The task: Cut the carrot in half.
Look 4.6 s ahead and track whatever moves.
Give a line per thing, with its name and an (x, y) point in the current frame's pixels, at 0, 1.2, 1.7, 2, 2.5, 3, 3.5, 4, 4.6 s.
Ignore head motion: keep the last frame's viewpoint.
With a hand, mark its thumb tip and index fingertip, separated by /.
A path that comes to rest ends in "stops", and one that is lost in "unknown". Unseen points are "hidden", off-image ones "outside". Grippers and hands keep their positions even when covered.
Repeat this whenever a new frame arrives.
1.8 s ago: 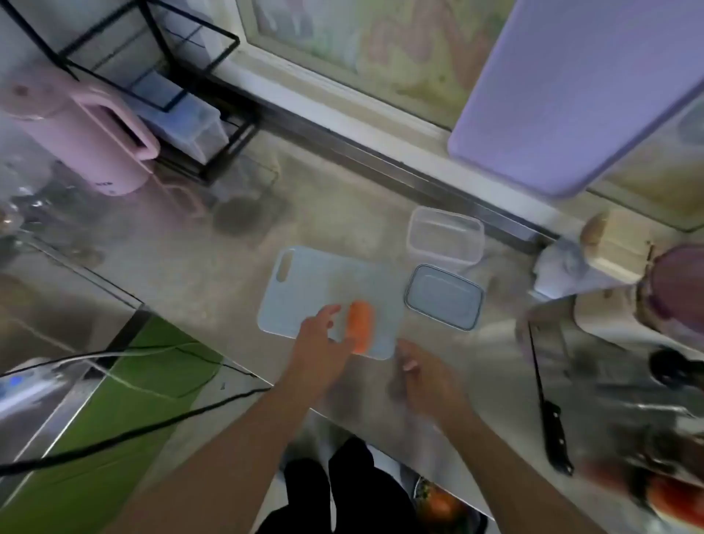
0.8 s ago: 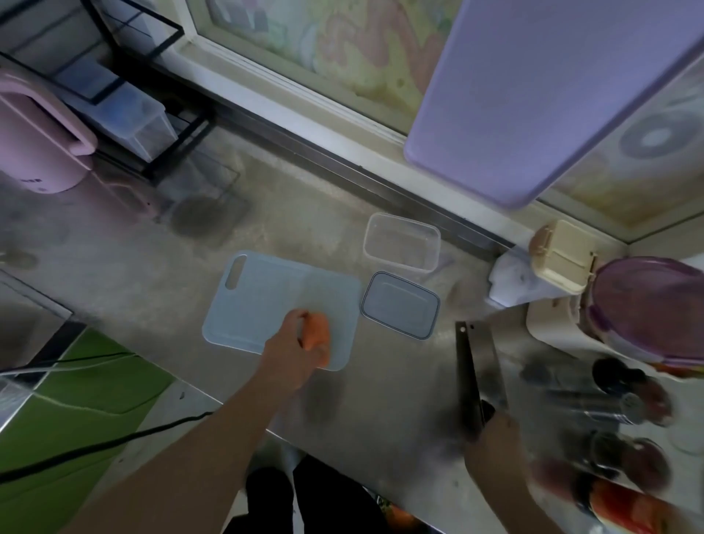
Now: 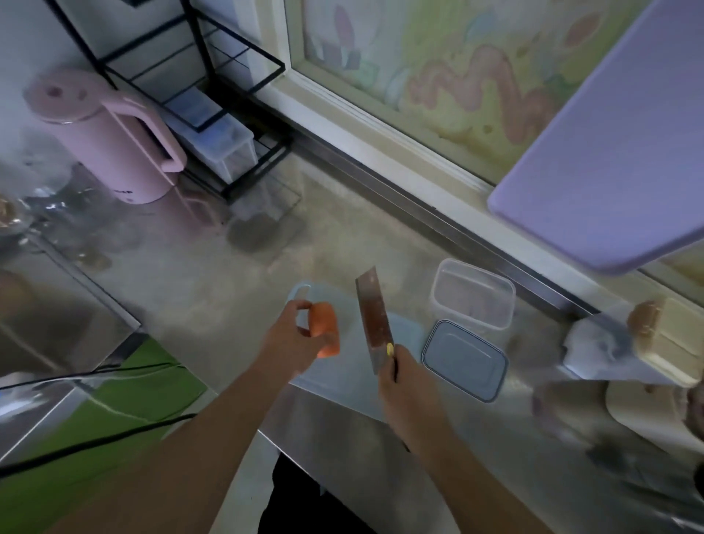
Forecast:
cleaver with black handle: (378, 333) (329, 315) (326, 329) (325, 333) (322, 310) (323, 315) (333, 316) (334, 318) (340, 318)
orange carrot piece: (323, 329) (321, 328) (320, 327) (320, 327) (320, 327) (324, 328) (334, 333) (335, 334) (342, 334)
left hand: (332, 336)/(315, 306) (323, 319)/(316, 304) (316, 316)/(310, 310) (315, 318)/(310, 311) (316, 319)/(310, 312) (317, 317)/(311, 313) (327, 323)/(319, 317) (328, 327)/(321, 318) (333, 323)/(327, 317)
right hand: (388, 351)/(387, 373) (346, 341)/(347, 370) (341, 364)/(340, 386) (340, 369)/(337, 392) (338, 344)/(333, 355) (349, 331)/(337, 376) (353, 353)/(350, 380) (351, 350)/(344, 378) (360, 335)/(353, 370)

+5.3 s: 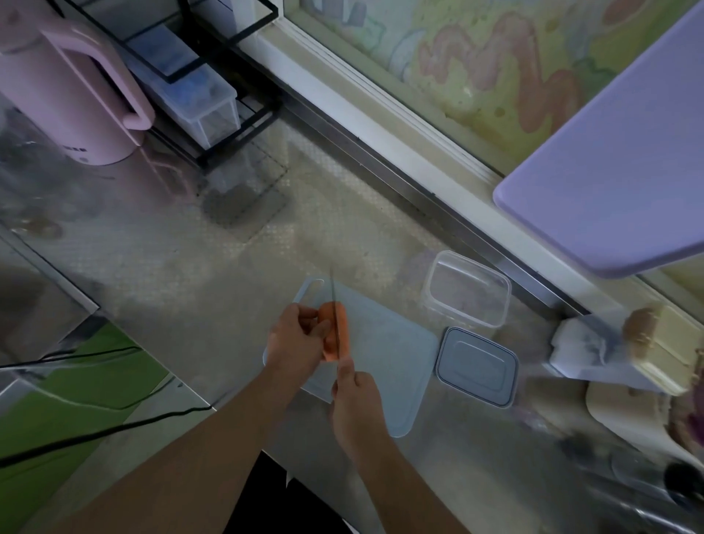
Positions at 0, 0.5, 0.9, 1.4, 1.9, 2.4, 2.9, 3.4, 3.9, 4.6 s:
cleaver with black handle: (336, 330) (351, 320) (348, 320) (349, 315) (351, 306) (349, 314) (342, 324) (349, 305) (365, 304) (364, 304)
orange carrot piece: (332, 330) (343, 324) (343, 322) (343, 321) (343, 314) (341, 322) (339, 320) (344, 313) (350, 315) (351, 318)
left hand: (326, 324)/(318, 317) (333, 313)/(327, 310) (333, 310)/(326, 311) (331, 312)/(326, 315) (332, 304)/(326, 309) (332, 311)/(326, 317) (324, 320)/(321, 327) (340, 312)/(331, 299) (350, 313)/(339, 295) (349, 339)/(348, 286)
right hand: (345, 353)/(332, 387) (363, 347)/(354, 387) (362, 345)/(349, 380) (362, 348)/(349, 383) (363, 339)/(350, 377) (363, 342)/(347, 367) (346, 340)/(329, 371) (353, 325)/(337, 362) (372, 319)/(367, 355) (371, 320)/(367, 357)

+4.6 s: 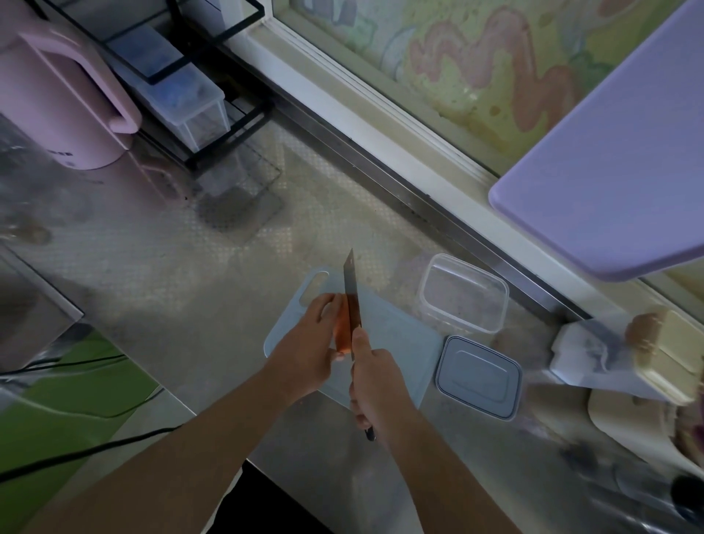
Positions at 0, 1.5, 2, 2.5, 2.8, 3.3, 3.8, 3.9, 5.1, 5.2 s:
cleaver with black handle: (354, 310) (383, 307) (395, 316) (384, 330) (365, 330) (361, 335) (356, 336) (358, 338) (360, 335) (356, 332)
orange carrot piece: (342, 324) (321, 305) (337, 315) (342, 329) (340, 330) stops
left hand: (340, 346)/(339, 291) (331, 337)/(327, 322) (345, 325)/(332, 310) (346, 329)/(332, 339) (343, 330)/(330, 342) (344, 327)/(327, 334) (339, 316)/(321, 323) (339, 316)/(321, 322) (344, 325)/(326, 320) (342, 322)/(325, 321)
right hand: (361, 327)/(357, 365) (408, 323)/(424, 372) (414, 333)/(428, 384) (402, 345)/(404, 397) (383, 347)/(389, 396) (376, 353)/(372, 399) (369, 369)/(374, 388) (371, 368)/(376, 391) (369, 369)/(371, 377) (364, 366)/(366, 375)

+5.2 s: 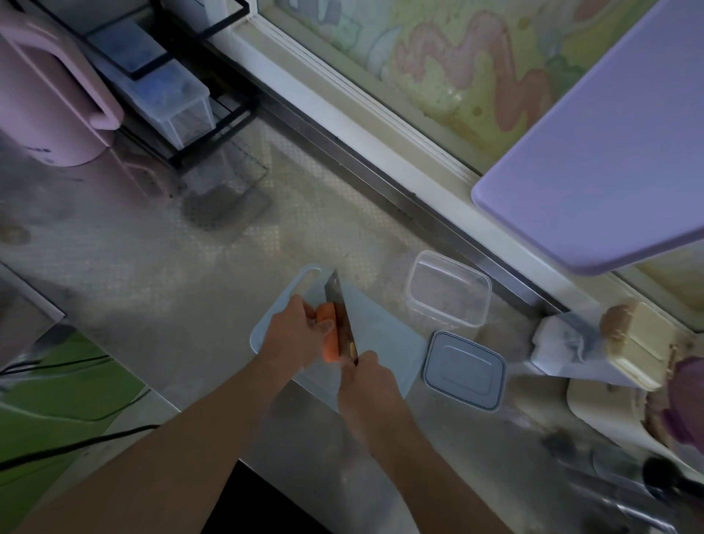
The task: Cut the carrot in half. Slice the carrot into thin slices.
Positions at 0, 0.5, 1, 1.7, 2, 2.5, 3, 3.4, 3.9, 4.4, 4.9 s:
cleaver with black handle: (344, 328) (346, 331) (342, 333) (342, 338) (344, 332) (356, 341) (348, 339) (376, 330) (398, 335) (364, 330) (360, 328)
orange carrot piece: hidden hidden hidden (360, 327) (360, 327) (360, 327) (360, 327) (360, 327) (341, 284) (300, 287) (302, 300)
left hand: (330, 318)/(313, 318) (334, 313)/(317, 318) (332, 323)/(317, 322) (327, 320)/(321, 325) (341, 323)/(322, 316) (324, 323)/(310, 313) (325, 325)/(317, 305) (332, 329)/(320, 293) (337, 313)/(337, 253) (294, 318)/(301, 260) (336, 358)/(315, 300)
right hand: (352, 361)/(354, 370) (364, 343)/(354, 382) (357, 356)/(344, 390) (353, 360)/(347, 402) (358, 354)/(358, 395) (369, 363)/(359, 403) (359, 370)/(357, 371) (379, 364)/(379, 378) (401, 366)/(398, 385) (377, 361)/(380, 380) (375, 359)/(377, 375)

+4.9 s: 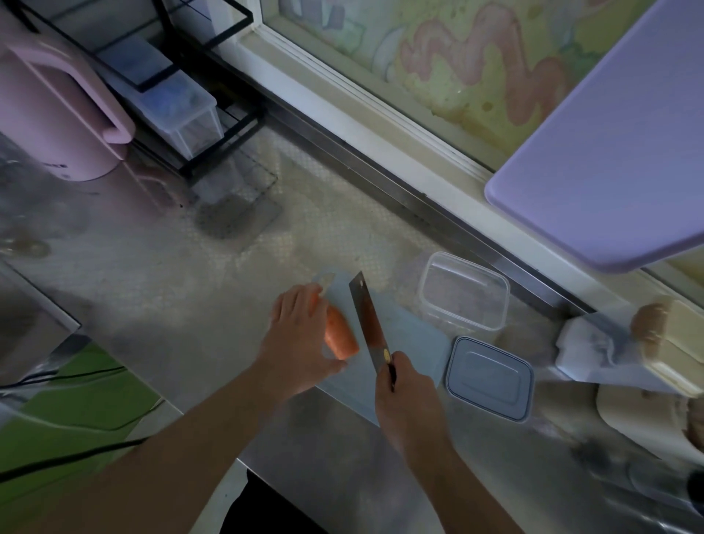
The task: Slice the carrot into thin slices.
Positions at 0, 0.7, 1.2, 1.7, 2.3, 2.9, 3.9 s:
cleaver with black handle: (372, 334) (392, 348) (392, 361) (380, 362) (389, 375) (385, 380) (379, 374)
orange carrot piece: (338, 333) (353, 347) (356, 359) stops
orange carrot piece: (306, 306) (303, 330) stops
left hand: (348, 365)/(325, 305) (352, 367)/(352, 317) (344, 374)/(356, 317) (360, 367)/(348, 326) (355, 361)/(345, 325) (357, 361)/(344, 325) (352, 352)/(348, 335)
right hand: (388, 366)/(391, 383) (405, 378)/(406, 394) (400, 397)/(397, 399) (389, 396)/(385, 410) (377, 415)/(394, 419) (408, 399)/(400, 449) (395, 393)/(393, 434)

